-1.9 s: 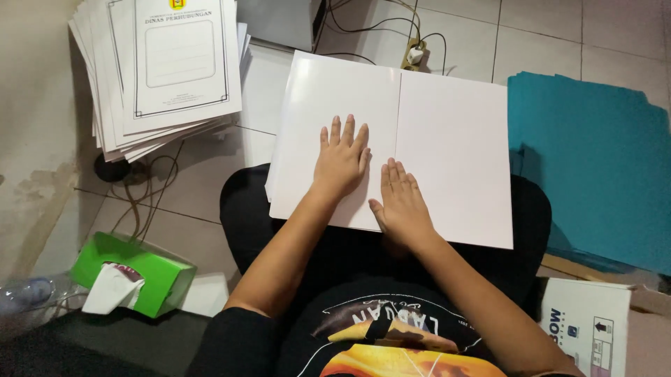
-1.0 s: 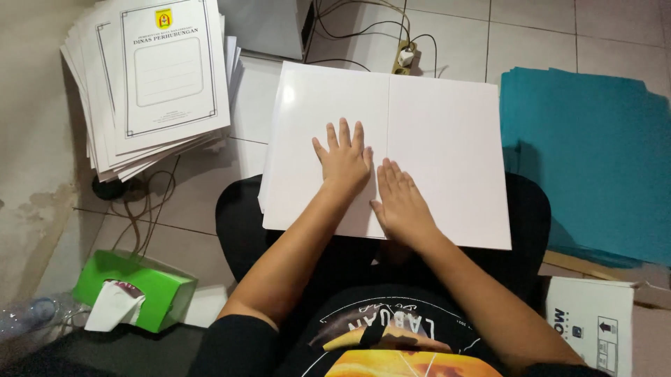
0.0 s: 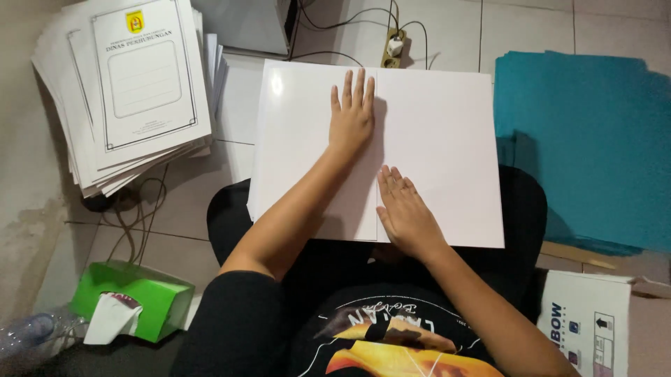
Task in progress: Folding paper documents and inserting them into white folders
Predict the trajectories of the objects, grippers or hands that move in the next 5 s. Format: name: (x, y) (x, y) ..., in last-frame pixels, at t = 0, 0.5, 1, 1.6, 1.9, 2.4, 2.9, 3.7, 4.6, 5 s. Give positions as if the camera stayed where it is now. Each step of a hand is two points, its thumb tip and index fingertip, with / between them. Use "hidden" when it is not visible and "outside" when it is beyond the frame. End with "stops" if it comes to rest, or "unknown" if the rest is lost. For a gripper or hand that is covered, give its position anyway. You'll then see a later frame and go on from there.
white printed folder: (318, 150) (318, 174) (371, 125) (137, 63) (124, 76) (138, 79) stops
white printed folder: (440, 157) (440, 157) (440, 157) (440, 157) (440, 157) (372, 149) (373, 153) (367, 155) (372, 152) (375, 148)
left hand: (366, 108)/(371, 78) (349, 260)/(370, 228) (285, 226)/(281, 200) (123, 128)/(126, 134) (101, 130)/(112, 146) (407, 237)/(396, 196) (415, 253)/(395, 204) (419, 214)/(415, 198) (411, 211)/(410, 200) (397, 212)/(392, 212)
right hand: (379, 208)/(380, 174) (415, 196)/(405, 166) (402, 193)/(415, 169) (334, 181)/(325, 173) (332, 183)/(323, 180) (452, 191)/(455, 178) (515, 212)/(521, 203) (445, 244)/(465, 191) (480, 222)/(505, 178) (543, 216)/(478, 192)

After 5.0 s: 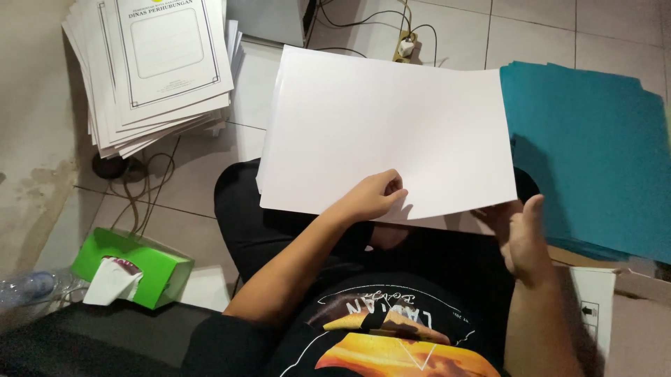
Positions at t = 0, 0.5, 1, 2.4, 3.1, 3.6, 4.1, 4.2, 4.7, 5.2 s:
white printed folder: (386, 134) (388, 152) (362, 153) (365, 154) (365, 156) (372, 153) (215, 50) (153, 58) (153, 56) (165, 53)
white printed folder: hidden (460, 139) (460, 139) (460, 139) (460, 139) (460, 139) (460, 139) (460, 139) (460, 139) (386, 137)
left hand: (403, 192)/(398, 193) (327, 131)/(346, 122) (412, 126)/(413, 103) (403, 82)/(397, 59) (402, 82)/(397, 61) (369, 231)/(386, 196) (191, 139)/(214, 138) (175, 119)/(185, 116) (178, 86)/(192, 91) (388, 225)/(385, 194)
right hand: (541, 197)/(481, 179) (442, 217)/(434, 177) (418, 208)/(421, 180) (415, 197)/(425, 165) (419, 202)/(431, 171) (436, 191)/(439, 162) (383, 183)/(375, 168) (356, 185)/(346, 174) (337, 174)/(330, 166) (410, 175)/(409, 168)

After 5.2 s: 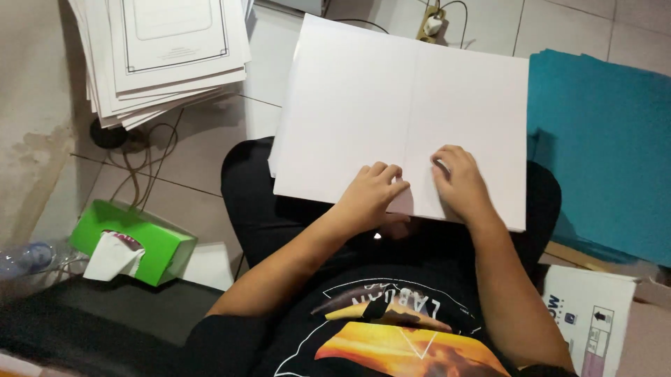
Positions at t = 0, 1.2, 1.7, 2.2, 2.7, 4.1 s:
white printed folder: (407, 124) (372, 107) (347, 115) (369, 120) (362, 127) (361, 128)
left hand: (406, 219)/(406, 186) (370, 139)/(392, 143) (279, 145)/(279, 131) (324, 158)/(313, 150) (425, 121)/(431, 100) (419, 125)/(430, 99)
right hand: (433, 167)/(432, 159) (403, 200)/(401, 174) (397, 199)/(402, 169) (442, 181)/(440, 154) (412, 193)/(420, 163) (421, 172)/(425, 143)

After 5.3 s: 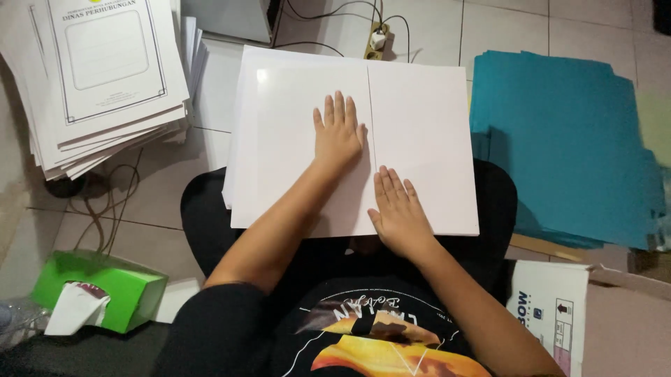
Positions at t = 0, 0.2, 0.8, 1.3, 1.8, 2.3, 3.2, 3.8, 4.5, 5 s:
white printed folder: (312, 149) (315, 152) (317, 149) (355, 138) (191, 59) (105, 64) stops
white printed folder: (425, 147) (425, 147) (425, 147) (425, 147) (425, 147) (425, 147) (362, 152) (342, 136) (287, 140) (289, 133)
left hand: (360, 125)/(349, 100) (366, 204)/(358, 172) (368, 228)/(361, 192) (276, 209)/(296, 200) (173, 153)/(183, 167) (118, 143)/(109, 157) (360, 216)/(364, 202) (350, 195)/(353, 192) (340, 134)/(343, 110) (332, 133)/(331, 107)
right hand: (370, 210)/(376, 177) (364, 172)/(367, 141) (363, 113)/(367, 94) (376, 183)/(371, 166) (349, 155)/(339, 161) (331, 176)/(328, 180) (453, 206)/(479, 193) (384, 188)/(383, 160) (347, 193)/(354, 163) (341, 89)/(346, 61)

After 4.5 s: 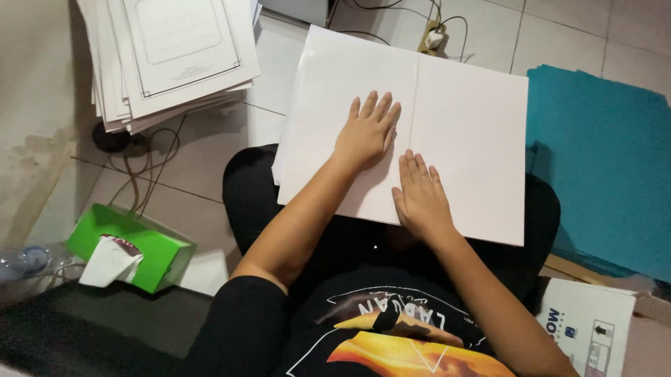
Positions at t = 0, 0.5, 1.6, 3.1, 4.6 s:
white printed folder: (348, 128) (346, 131) (345, 134) (356, 122) (177, 28)
white printed folder: (470, 152) (470, 152) (470, 152) (470, 152) (399, 139)
left hand: (395, 129)/(399, 107) (384, 127)/(387, 102) (419, 74)/(419, 48) (262, 166)/(254, 152) (398, 232)/(413, 206)
right hand: (393, 189)/(401, 160) (398, 85)/(407, 58) (402, 168)/(410, 136) (390, 164)/(402, 126) (510, 228)/(520, 219)

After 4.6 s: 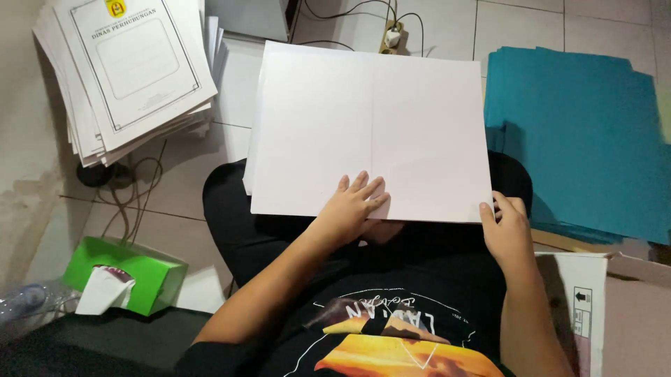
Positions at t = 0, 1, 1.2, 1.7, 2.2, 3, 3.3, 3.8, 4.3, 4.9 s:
white printed folder: (371, 134) (369, 125) (323, 124) (321, 130) (319, 134) (319, 136) (320, 138) (323, 130) (325, 128) (351, 85)
left hand: (377, 223)/(388, 196) (367, 195)/(376, 178) (295, 152)/(301, 130) (358, 132)/(361, 110) (350, 128)/(349, 103) (380, 70)/(378, 49) (378, 91)/(379, 64) (375, 237)/(385, 176) (368, 219)/(379, 194) (251, 169)/(224, 158)
right hand: (484, 205)/(495, 195) (381, 163)/(383, 145) (362, 182)/(372, 154) (363, 178)/(370, 151) (356, 78)/(366, 51) (366, 207)/(369, 173) (369, 149)/(376, 125) (401, 134)/(398, 109) (401, 130)/(397, 111) (324, 162)/(337, 154)

